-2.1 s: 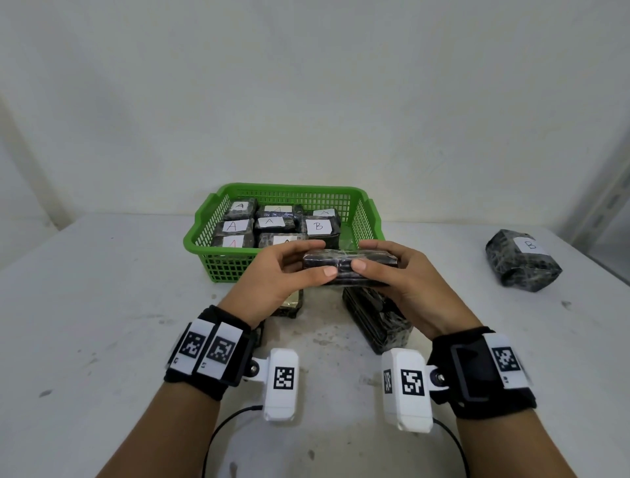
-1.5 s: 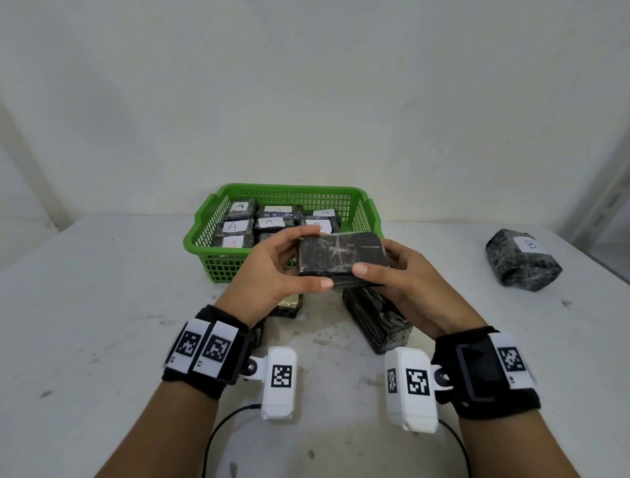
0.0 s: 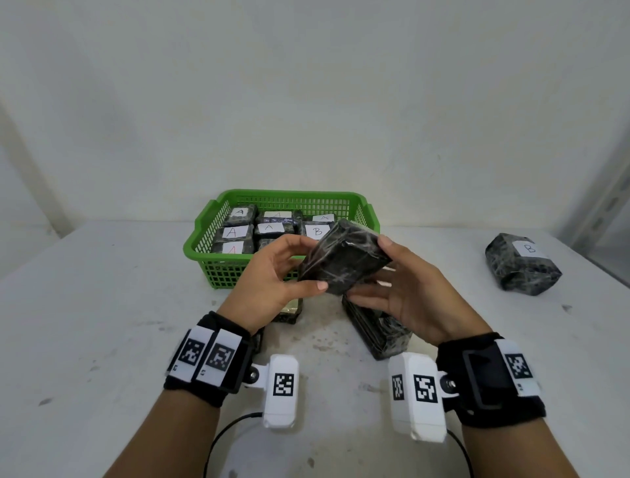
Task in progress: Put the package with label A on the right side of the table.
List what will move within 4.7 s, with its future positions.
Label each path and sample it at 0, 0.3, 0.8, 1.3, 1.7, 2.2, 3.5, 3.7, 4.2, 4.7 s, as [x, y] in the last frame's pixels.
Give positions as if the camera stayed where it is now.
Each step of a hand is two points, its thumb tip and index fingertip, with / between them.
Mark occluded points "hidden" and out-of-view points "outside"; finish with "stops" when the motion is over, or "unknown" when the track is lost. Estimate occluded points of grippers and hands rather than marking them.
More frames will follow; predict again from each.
flat black wrapped package labeled A: [344, 257] [347, 258] [348, 271] [338, 277] [349, 279] [339, 270] [341, 271] [332, 257] [374, 265] [589, 260]
left hand: [324, 291]/[317, 251] [332, 282]/[319, 241] [339, 272]/[329, 252] [339, 292]/[324, 248] [344, 312]/[326, 234] [332, 279]/[327, 238] [334, 280]/[335, 262] [318, 256]/[334, 253] [350, 246]/[353, 245] [555, 245]/[548, 258]
right hand: [379, 243]/[352, 245] [369, 262]/[346, 256] [355, 268]/[343, 256] [349, 282]/[349, 247] [351, 266]/[339, 265] [363, 243]/[339, 251] [350, 270]/[341, 260] [357, 265]/[352, 241] [394, 256]/[387, 253] [601, 250]/[584, 258]

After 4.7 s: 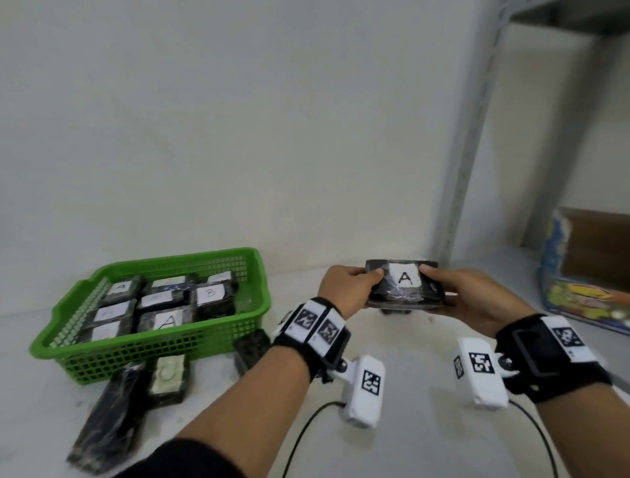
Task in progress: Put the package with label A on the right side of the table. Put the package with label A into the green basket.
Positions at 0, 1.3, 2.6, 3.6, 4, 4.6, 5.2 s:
flat black wrapped package labeled A: [404, 285] [449, 303] [440, 297] stops
slim black wrapped package labeled A: [111, 416] [111, 416] [111, 416] [77, 420] [49, 425] [64, 386] [101, 375]
left hand: [388, 274]/[387, 286] [440, 303]/[443, 306] [224, 287]/[197, 247] [122, 428]/[80, 444] [55, 426]/[81, 416] [90, 372]/[101, 360] [105, 364]/[119, 357]
right hand: [421, 272]/[414, 280] [468, 298]/[480, 302] [276, 265]/[305, 222] [150, 405]/[115, 370] [113, 410]/[102, 377] [127, 372]/[142, 352] [166, 367]/[168, 340]

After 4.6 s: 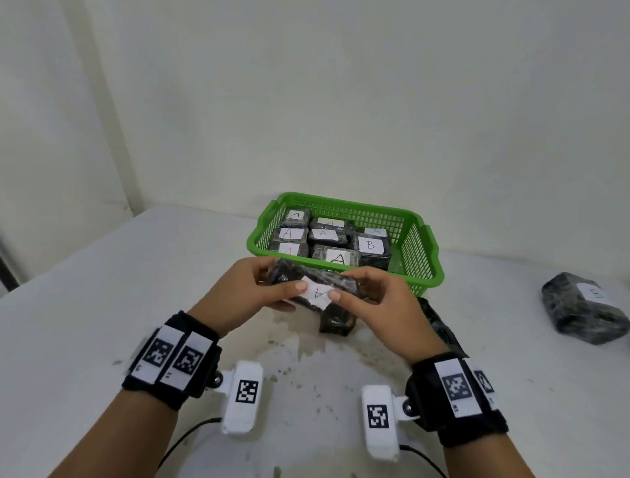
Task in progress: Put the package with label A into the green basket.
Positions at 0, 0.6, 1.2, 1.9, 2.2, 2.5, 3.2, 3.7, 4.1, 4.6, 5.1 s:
slim black wrapped package labeled A: [313, 288] [334, 290] [341, 294] [339, 301] [337, 300] [336, 290] [342, 302] [344, 290] [342, 295] [339, 296] [348, 294]
left hand: [305, 281]/[307, 273] [317, 279]/[318, 276] [319, 298]/[321, 275] [322, 299]/[320, 279] [318, 301]/[320, 279] [314, 304]/[316, 269] [322, 292]/[326, 285] [318, 307]/[321, 272] [316, 302]/[322, 280] [311, 299]/[318, 274] [322, 299]/[325, 266]
right hand: [330, 293]/[337, 279] [355, 301]/[358, 278] [362, 278]/[356, 273] [348, 307]/[352, 281] [355, 306]/[355, 280] [351, 304]/[359, 268] [352, 295]/[362, 281] [362, 288]/[362, 268] [357, 304]/[359, 280] [357, 308]/[363, 272] [361, 294]/[361, 274]

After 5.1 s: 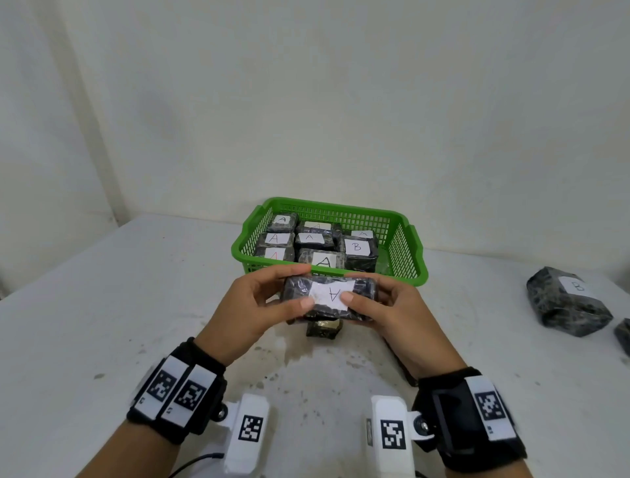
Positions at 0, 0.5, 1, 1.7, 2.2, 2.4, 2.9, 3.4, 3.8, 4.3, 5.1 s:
slim black wrapped package labeled A: [329, 297] [328, 307] [327, 303] [322, 298] [314, 298] [314, 303] [323, 311] [319, 291] [318, 300] [316, 295] [316, 244]
left hand: [304, 302]/[307, 270] [302, 300]/[311, 287] [301, 320]/[313, 289] [316, 305]/[316, 275] [315, 297]/[320, 284] [314, 300]/[323, 285] [319, 306]/[312, 259] [316, 310]/[316, 269] [317, 318]/[309, 265] [316, 329]/[306, 258] [297, 228]/[298, 228]
right hand: [344, 296]/[345, 276] [340, 298]/[343, 273] [344, 289]/[353, 262] [323, 306]/[331, 272] [316, 311]/[324, 271] [319, 315]/[327, 271] [325, 303]/[327, 281] [331, 288]/[318, 288] [324, 309]/[322, 276] [325, 328]/[332, 261] [333, 246]/[335, 238]

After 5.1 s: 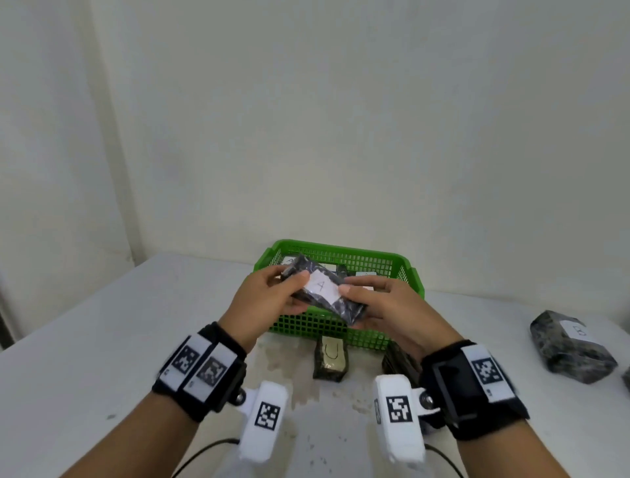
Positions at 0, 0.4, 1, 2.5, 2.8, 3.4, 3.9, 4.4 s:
slim black wrapped package labeled A: [323, 289] [323, 247] [313, 249] stops
thick black wrapped package with blue A label: [404, 370] [404, 370] [404, 370] [404, 370] [404, 370] [404, 370] [404, 370] [426, 384]
left hand: [306, 275]/[306, 274] [314, 234]/[306, 245] [280, 244]/[277, 247] [279, 235]/[279, 235] [301, 230]/[292, 218] [368, 320]/[369, 270] [404, 387]/[420, 336] [417, 386]/[434, 354]
right hand: [339, 291]/[340, 283] [340, 245]/[337, 253] [322, 251]/[325, 253] [329, 238]/[343, 244] [332, 234]/[354, 219] [376, 307]/[408, 266] [417, 377]/[453, 328] [442, 410]/[440, 375]

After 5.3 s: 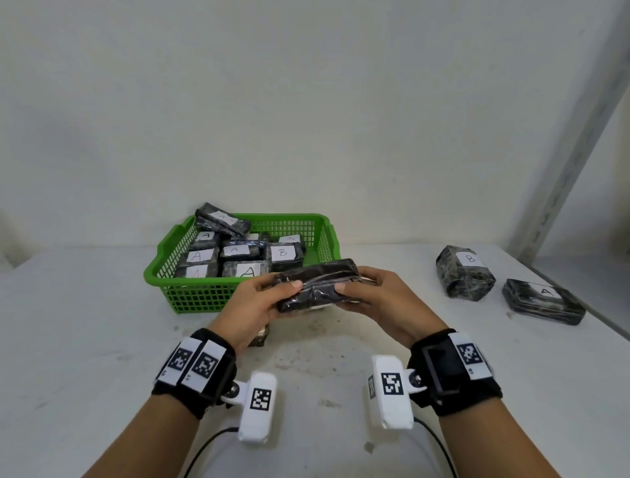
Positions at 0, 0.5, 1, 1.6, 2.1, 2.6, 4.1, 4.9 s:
thick black wrapped package with blue A label: [317, 285] [312, 295] [320, 299] [329, 296] [324, 301] [318, 292] [319, 291] [317, 299]
left hand: [298, 287]/[302, 281] [287, 292]/[290, 285] [299, 307]/[295, 290] [301, 325]/[297, 275] [299, 307]/[295, 287] [291, 310]/[288, 276] [299, 323]/[292, 275] [298, 300]/[295, 285]
right hand: [338, 289]/[335, 277] [321, 285]/[323, 278] [327, 296]/[328, 280] [336, 288]/[329, 282] [329, 304]/[333, 280] [323, 305]/[329, 274] [325, 287]/[325, 276] [326, 301]/[326, 274]

